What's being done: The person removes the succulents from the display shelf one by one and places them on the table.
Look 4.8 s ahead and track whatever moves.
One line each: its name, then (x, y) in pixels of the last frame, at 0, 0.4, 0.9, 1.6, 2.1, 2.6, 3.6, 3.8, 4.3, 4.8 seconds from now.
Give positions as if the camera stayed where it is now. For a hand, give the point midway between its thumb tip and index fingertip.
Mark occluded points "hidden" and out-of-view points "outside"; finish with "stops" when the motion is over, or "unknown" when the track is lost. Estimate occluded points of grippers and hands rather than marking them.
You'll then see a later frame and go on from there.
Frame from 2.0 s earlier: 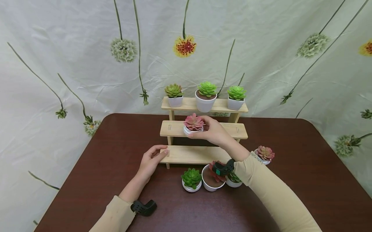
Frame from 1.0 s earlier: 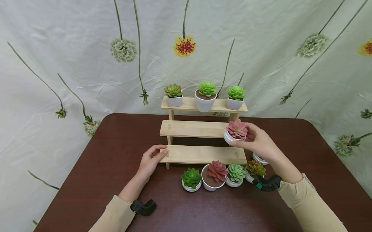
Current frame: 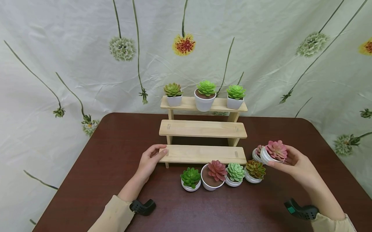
pink succulent in ribbed white pot: (274, 153) (281, 163) (283, 171) (278, 173) (277, 173) stops
right hand: (264, 154) (271, 162) (273, 169) (267, 172) (268, 169) (269, 155) (247, 120) (243, 114) (235, 104) (229, 96)

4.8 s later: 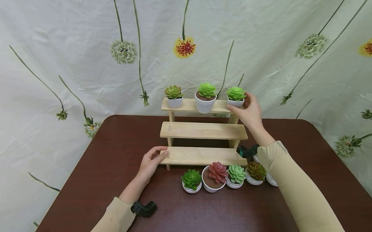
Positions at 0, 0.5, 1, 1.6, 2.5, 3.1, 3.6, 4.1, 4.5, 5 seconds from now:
bright green succulent in square white pot: (236, 98) (236, 98) (245, 101) (268, 110) (286, 139) (287, 151) stops
right hand: (229, 98) (228, 97) (235, 101) (257, 110) (275, 139) (274, 151) (274, 152) (279, 142) (275, 134) (258, 121)

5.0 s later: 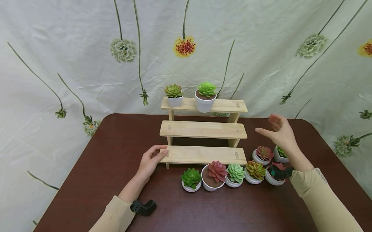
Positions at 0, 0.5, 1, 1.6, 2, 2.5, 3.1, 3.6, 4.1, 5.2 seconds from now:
bright green succulent in large round white pot: (206, 97) (206, 97) (206, 97) (206, 97) (206, 97) (207, 98) (229, 105) (252, 112) (275, 123) (308, 159)
right hand: (258, 121) (237, 110) (220, 104) (205, 100) (201, 99) (201, 99) (222, 105) (246, 114) (268, 124) (301, 159)

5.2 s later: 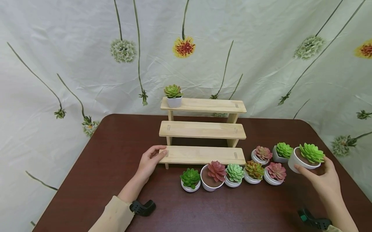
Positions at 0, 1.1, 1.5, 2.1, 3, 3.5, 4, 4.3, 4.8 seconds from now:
bright green succulent in large round white pot: (306, 159) (301, 175) stops
right hand: (300, 159) (293, 176) (290, 175) (294, 163) (278, 139) (254, 122) (229, 107) (216, 101) (197, 96)

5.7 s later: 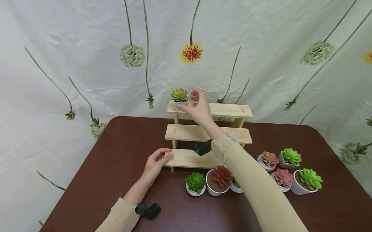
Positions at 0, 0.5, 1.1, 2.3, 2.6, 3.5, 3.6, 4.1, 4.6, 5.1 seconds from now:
olive green succulent in square white pot: (180, 99) (180, 99) (183, 100) (222, 119) (234, 123) (274, 151) (276, 155) (283, 178) (282, 189) (279, 197)
right hand: (178, 96) (173, 96) (174, 97) (211, 115) (224, 120) (266, 150) (268, 153) (270, 171) (269, 183) (265, 190)

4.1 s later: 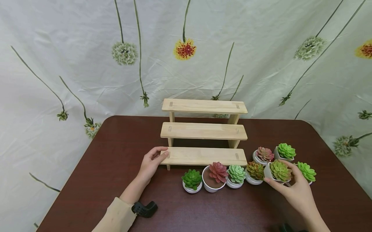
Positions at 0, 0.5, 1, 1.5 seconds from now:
olive green succulent in square white pot: (278, 173) (277, 184) (274, 192) (271, 194)
right hand: (265, 167) (264, 179) (260, 186) (256, 188)

